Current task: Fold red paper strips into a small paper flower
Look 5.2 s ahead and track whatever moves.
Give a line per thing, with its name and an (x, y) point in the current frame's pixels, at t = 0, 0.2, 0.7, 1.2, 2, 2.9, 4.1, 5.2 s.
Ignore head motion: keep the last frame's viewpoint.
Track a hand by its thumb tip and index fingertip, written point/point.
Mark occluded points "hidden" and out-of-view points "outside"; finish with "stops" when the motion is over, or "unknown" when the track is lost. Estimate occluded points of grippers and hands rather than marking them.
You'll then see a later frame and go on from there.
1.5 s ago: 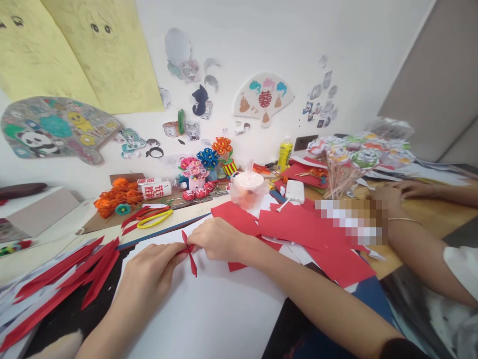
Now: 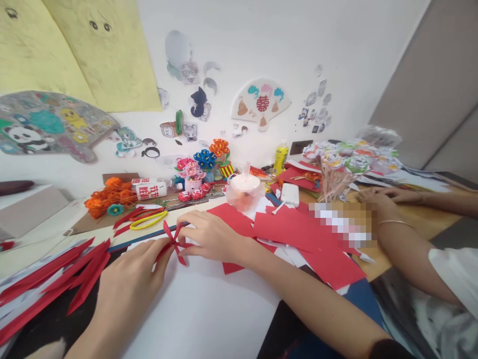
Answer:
red paper flower: (175, 243) (176, 243) (182, 244) (176, 241) (174, 241) (176, 249) (170, 240) (171, 255)
left hand: (169, 248)/(171, 243) (171, 251)/(173, 243) (179, 255)/(180, 247) (171, 248)/(171, 242) (171, 250)/(174, 242) (172, 254)/(179, 254) (163, 247)/(156, 246) (166, 258)/(169, 263)
right hand: (177, 253)/(183, 244) (182, 245)/(183, 240) (187, 240)/(188, 248) (179, 244)/(185, 242) (177, 250)/(175, 240) (176, 250)/(178, 255) (176, 244)/(175, 241) (178, 255)/(174, 263)

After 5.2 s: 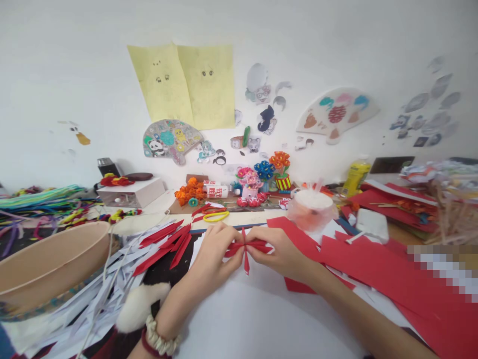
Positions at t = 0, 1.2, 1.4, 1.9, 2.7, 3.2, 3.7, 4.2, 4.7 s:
red paper flower: (244, 245) (248, 248) (247, 249) (245, 243) (244, 239) (249, 239) (240, 227) (253, 232) (252, 249)
left hand: (242, 247)/(243, 252) (247, 246)/(246, 257) (245, 246)/(245, 256) (244, 244)/(247, 249) (243, 241)/(242, 242) (249, 244)/(245, 237) (235, 237)/(234, 239) (245, 250)/(254, 238) (249, 265)/(253, 262)
right hand: (250, 247)/(246, 253) (251, 249)/(253, 260) (251, 249)/(252, 260) (249, 246)/(245, 252) (249, 240)/(247, 242) (252, 234)/(247, 236) (255, 221)/(255, 211) (254, 229)/(266, 242) (254, 240)/(257, 234)

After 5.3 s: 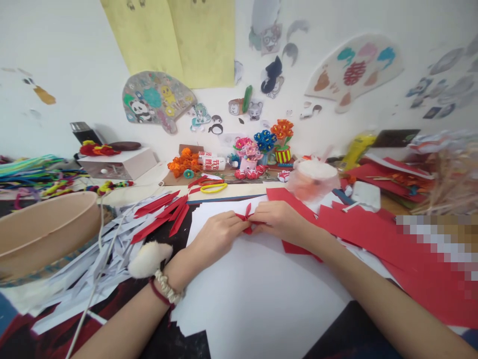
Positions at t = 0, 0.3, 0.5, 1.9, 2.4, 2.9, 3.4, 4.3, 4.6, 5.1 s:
left hand: (241, 230)/(252, 228) (241, 227)/(250, 224) (238, 227)/(248, 221) (241, 228)/(247, 224) (246, 235)/(245, 235) (247, 233)/(247, 235) (247, 231)/(248, 232) (247, 216)/(246, 225) stops
right hand: (249, 227)/(252, 228) (250, 223)/(250, 223) (249, 223)/(249, 223) (252, 224)/(257, 230) (256, 228)/(260, 237) (256, 230)/(261, 237) (255, 229)/(254, 237) (252, 224)/(257, 231) (255, 226)/(262, 235) (252, 229)/(258, 237)

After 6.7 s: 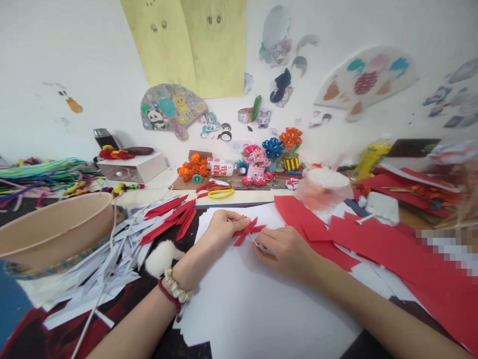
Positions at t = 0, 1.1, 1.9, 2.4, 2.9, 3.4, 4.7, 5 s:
red paper flower: (248, 229) (249, 231) (250, 231) (249, 231) (258, 225) (255, 222) (258, 221) (253, 220)
left hand: (255, 220)/(249, 231) (254, 233)/(247, 236) (253, 227)/(246, 230) (252, 225)/(245, 230) (255, 232)/(252, 234) stops
right hand: (257, 242)/(265, 253) (260, 237)/(261, 234) (261, 240)/(269, 246) (258, 242)/(266, 246) (256, 234)/(262, 238) (259, 230)/(257, 230) (266, 228)/(265, 234) (264, 228)/(266, 237)

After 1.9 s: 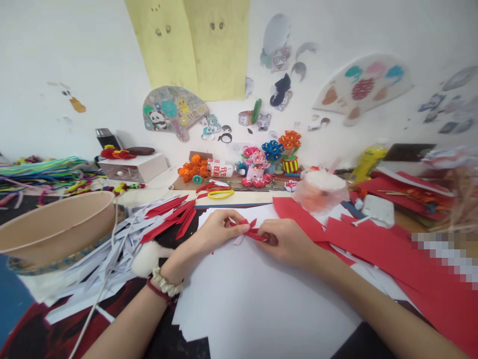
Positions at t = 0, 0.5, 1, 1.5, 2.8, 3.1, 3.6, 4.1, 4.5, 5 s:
red paper flower: (249, 230) (248, 230) (256, 225) (254, 222) (256, 220) (251, 220) (250, 226) (247, 223) (250, 224) (247, 219)
left hand: (251, 227)/(245, 230) (251, 225)/(243, 230) (253, 231)/(251, 234) (251, 227)/(254, 227) (255, 229)/(256, 227) (252, 229)/(250, 233) (251, 241)/(245, 247) (252, 240)/(246, 245) (254, 242)/(248, 245) (246, 232)/(248, 233)
right hand: (259, 239)/(267, 245) (257, 242)/(264, 246) (255, 233)/(260, 238) (258, 229)/(255, 230) (264, 228)/(263, 233) (262, 228)/(264, 236) (258, 235)/(259, 242) (257, 237)/(257, 241) (257, 240)/(254, 244) (255, 231)/(249, 233)

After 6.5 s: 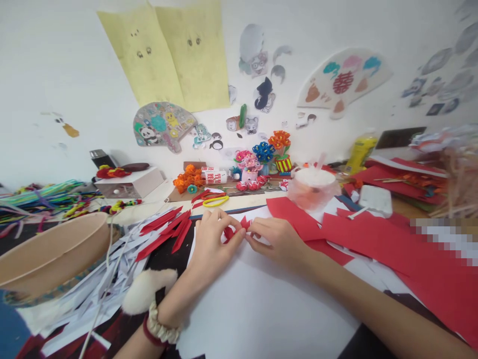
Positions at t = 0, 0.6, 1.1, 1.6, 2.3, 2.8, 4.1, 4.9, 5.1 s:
red paper flower: (242, 226) (241, 228) (239, 237) (235, 229) (238, 235) (251, 232) (247, 230) stops
left hand: (244, 229)/(242, 234) (236, 222)/(235, 229) (238, 226)/(237, 231) (235, 226)/(233, 232) (235, 226)/(234, 232) (251, 238)/(250, 235) (246, 235)/(250, 232) stops
right hand: (248, 235)/(253, 243) (251, 239)/(253, 246) (251, 246)/(255, 254) (250, 243)/(254, 230) (254, 242)/(259, 250) (252, 237)/(258, 243) (253, 234)/(252, 237) stops

